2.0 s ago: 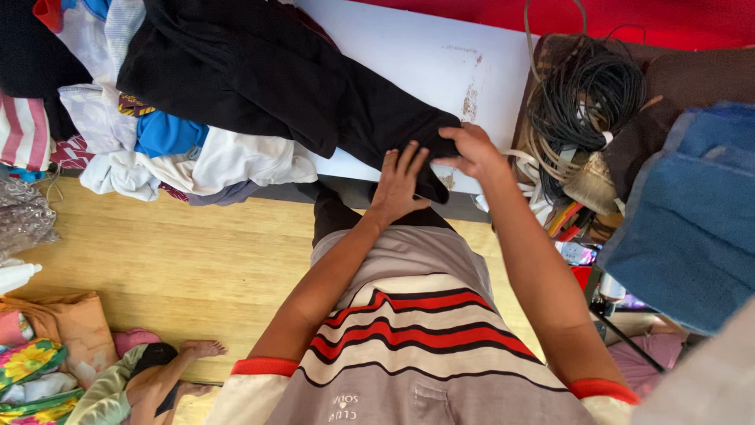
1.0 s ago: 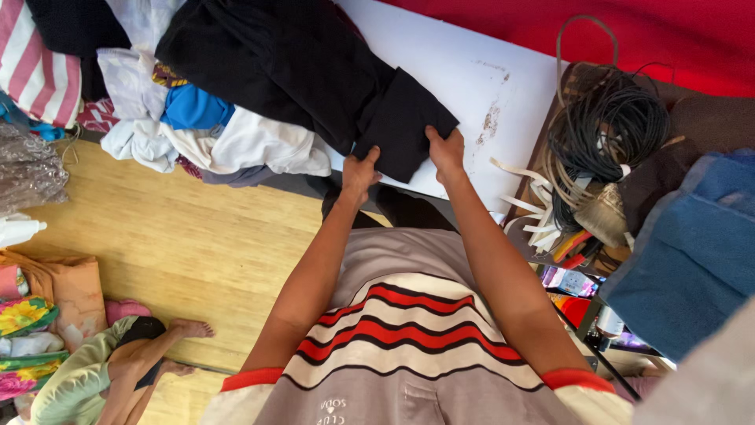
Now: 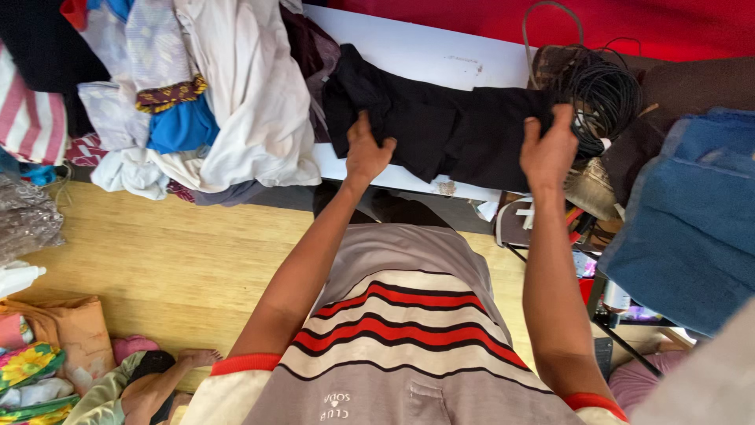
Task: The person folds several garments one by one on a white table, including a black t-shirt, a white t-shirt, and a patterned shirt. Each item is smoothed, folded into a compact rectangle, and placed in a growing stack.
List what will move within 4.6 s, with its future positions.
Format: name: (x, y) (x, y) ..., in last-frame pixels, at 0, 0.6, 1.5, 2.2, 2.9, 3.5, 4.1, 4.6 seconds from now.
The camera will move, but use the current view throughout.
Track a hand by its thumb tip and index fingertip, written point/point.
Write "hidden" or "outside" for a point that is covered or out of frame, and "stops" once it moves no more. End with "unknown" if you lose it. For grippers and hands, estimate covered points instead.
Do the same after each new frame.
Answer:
black t-shirt with red Carta logo: (436, 128) (411, 120) (397, 121) (402, 104) (413, 145) (484, 65) (486, 68) (507, 56)
left hand: (390, 141)/(360, 112) (407, 128)/(409, 117) (366, 140)/(342, 112) (339, 101)/(396, 119) (385, 157)/(400, 155) (424, 96)/(394, 66) (437, 144)/(429, 107) (448, 131)/(461, 66)
right hand: (532, 117)/(553, 111) (465, 121)/(479, 112) (427, 142)/(459, 127) (418, 165)/(400, 127) (453, 144)/(439, 145) (483, 104)/(522, 78) (452, 162)/(467, 109) (471, 150)/(502, 130)

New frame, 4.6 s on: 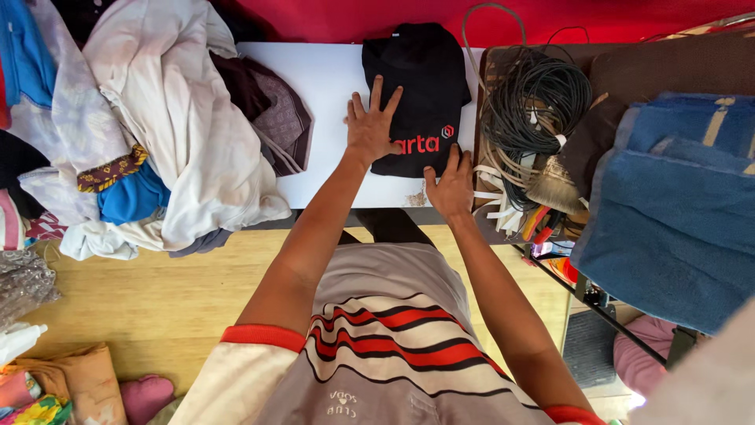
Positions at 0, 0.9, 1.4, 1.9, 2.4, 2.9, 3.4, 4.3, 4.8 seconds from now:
black t-shirt with red Carta logo: (418, 97) (457, 89) (437, 96) (379, 144) outside stops
white t-shirt with black graphic: (189, 124) (189, 124) (189, 124) (189, 124) (189, 124) (153, 140) (146, 175) (191, 160) (187, 149)
left hand: (399, 155)/(400, 86) (404, 171)/(399, 120) (396, 176)/(387, 128) (369, 188)/(361, 143) (161, 218)/(122, 199) (121, 262)/(114, 252) (63, 287)/(23, 229) (15, 146)/(69, 132) (80, 179)/(67, 135)
right hand: (428, 171)/(457, 144) (413, 151)/(429, 116) (407, 166)/(424, 135) (408, 176)/(427, 142) (264, 210)/(274, 192) (175, 184)/(184, 182) (216, 190)/(204, 170) (183, 244)/(170, 170) (189, 147)/(180, 158)

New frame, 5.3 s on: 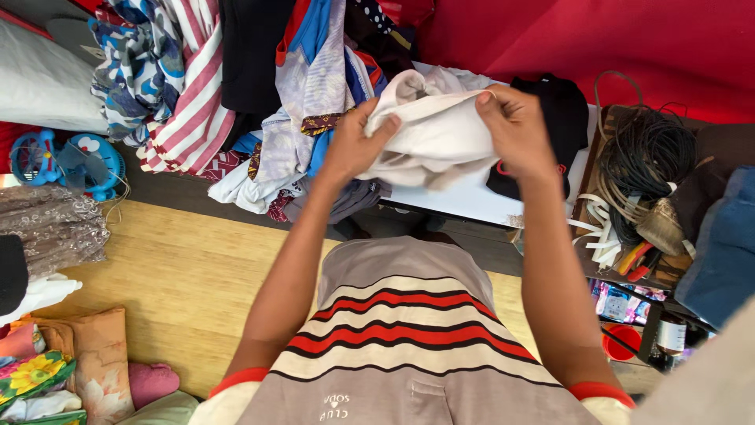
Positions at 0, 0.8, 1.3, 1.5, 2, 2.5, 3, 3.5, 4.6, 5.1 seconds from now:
white t-shirt with black graphic: (432, 132) (437, 129) (496, 175) (496, 165) (458, 139) (552, 110) (496, 111) (427, 123) (382, 125) (429, 157)
left hand: (404, 125)/(398, 109) (429, 146)/(436, 125) (523, 291)/(570, 272) (493, 234)/(520, 204) (281, 75)/(296, 66) (472, 175)/(452, 125) (405, 73)/(423, 67) (348, 79)/(340, 77) (343, 151)/(360, 114) (444, 221)/(442, 208)
right hand: (476, 92)/(468, 107) (425, 159)/(422, 148) (470, 125)/(459, 119) (486, 139)/(472, 135) (657, 136)/(628, 116) (661, 126)/(684, 47) (527, 133)/(557, 89) (513, 126)/(514, 108) (455, 126)/(452, 122) (407, 146)/(396, 135)

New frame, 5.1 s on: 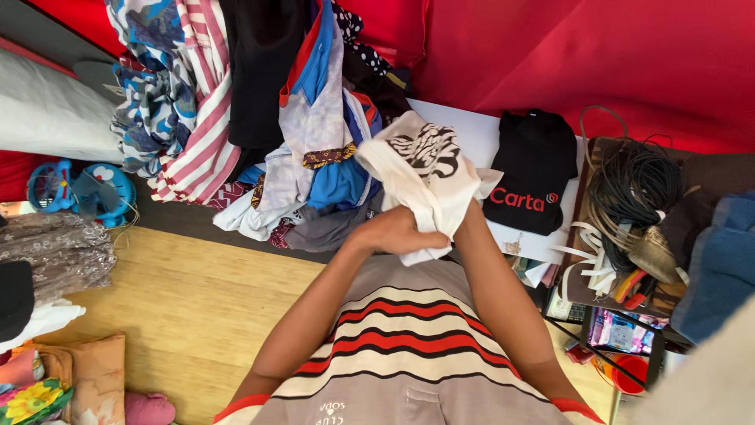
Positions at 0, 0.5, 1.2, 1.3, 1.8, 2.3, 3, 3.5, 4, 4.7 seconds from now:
white t-shirt with black graphic: (427, 179) (457, 175) (446, 155) (427, 174) (429, 170) (448, 199) (466, 150) (386, 160) (403, 170) (427, 129)
left hand: (440, 241)/(439, 228) (405, 189)/(403, 169) (383, 182)/(377, 184) (403, 178)/(400, 181) (401, 172)/(417, 146) (433, 226)/(442, 193) (372, 153)/(379, 160) (329, 156)/(346, 152) (341, 154)/(343, 140) (301, 81)/(289, 69)
right hand: (406, 168)/(396, 158) (571, 180)/(555, 157) (525, 156)/(546, 120) (469, 192)/(468, 150) (472, 122)/(469, 118) (428, 189)/(421, 188) (636, 45)/(634, 40) (444, 187)/(454, 168) (469, 159)/(470, 148) (581, 121)/(580, 108)

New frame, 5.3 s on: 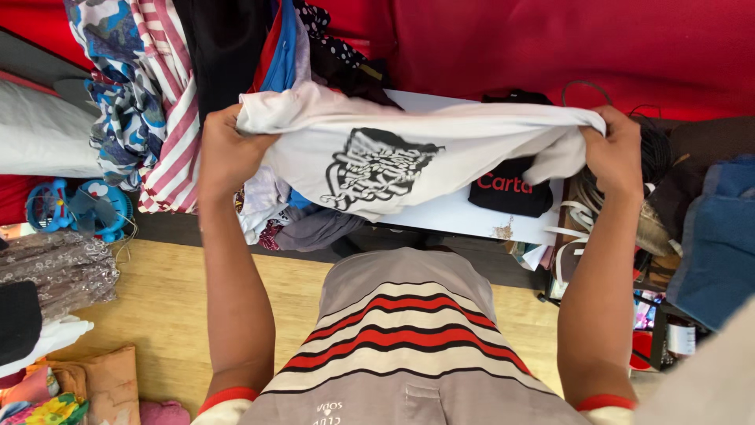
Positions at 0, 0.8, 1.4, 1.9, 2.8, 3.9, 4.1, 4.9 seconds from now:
white t-shirt with black graphic: (401, 148) (408, 161) (386, 162) (394, 166) (426, 153) (467, 83) (467, 89) (439, 185)
left hand: (279, 127)/(272, 99) (284, 67)/(249, 41) (293, 200)/(284, 200) (272, 194)/(261, 199) (341, 218)/(338, 218) unknown
right hand: (579, 124)/(577, 122) (525, 118)/(538, 102) (458, 226)/(462, 234) (529, 187)/(519, 185) (510, 192)/(509, 189) outside outside/(752, 72) (541, 241)/(543, 236)

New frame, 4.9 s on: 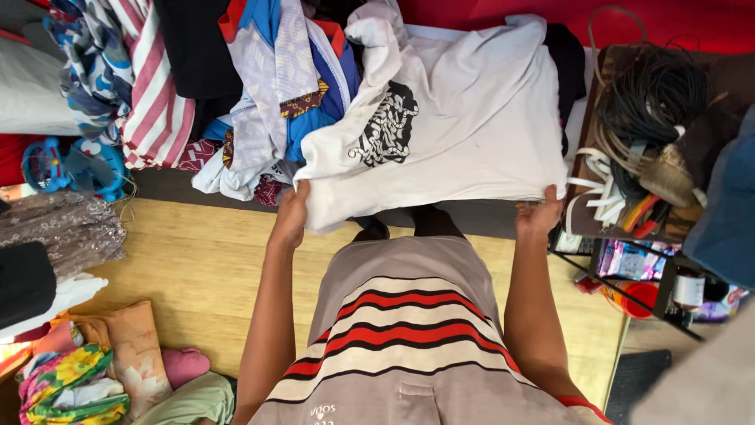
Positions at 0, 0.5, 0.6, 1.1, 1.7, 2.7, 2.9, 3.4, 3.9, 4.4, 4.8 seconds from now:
white t-shirt with black graphic: (442, 128) (451, 121) (451, 120) (444, 98) (450, 91) (403, 90) (412, 90) (395, 92) (391, 86) (381, 89) (394, 89)
left hand: (305, 179)/(317, 184) (314, 167)/(337, 180) (312, 157)/(343, 162) (339, 127)/(344, 125) (336, 114)/(336, 136) (256, 21)/(259, 11) (295, 44)/(282, 40) (284, 66)/(272, 56) (340, 180)/(323, 145) (283, 82)/(262, 76) (316, 145)/(275, 145)
right hand: (551, 186)/(552, 181) (565, 176)/(570, 176) (573, 157)/(574, 160) (539, 130)/(550, 120) (380, 134)/(381, 118) (372, 138)/(372, 113) (351, 144)/(351, 111) (343, 175)/(339, 150) (365, 142)/(359, 136) (417, 62)/(420, 45) (483, 159)/(522, 158)

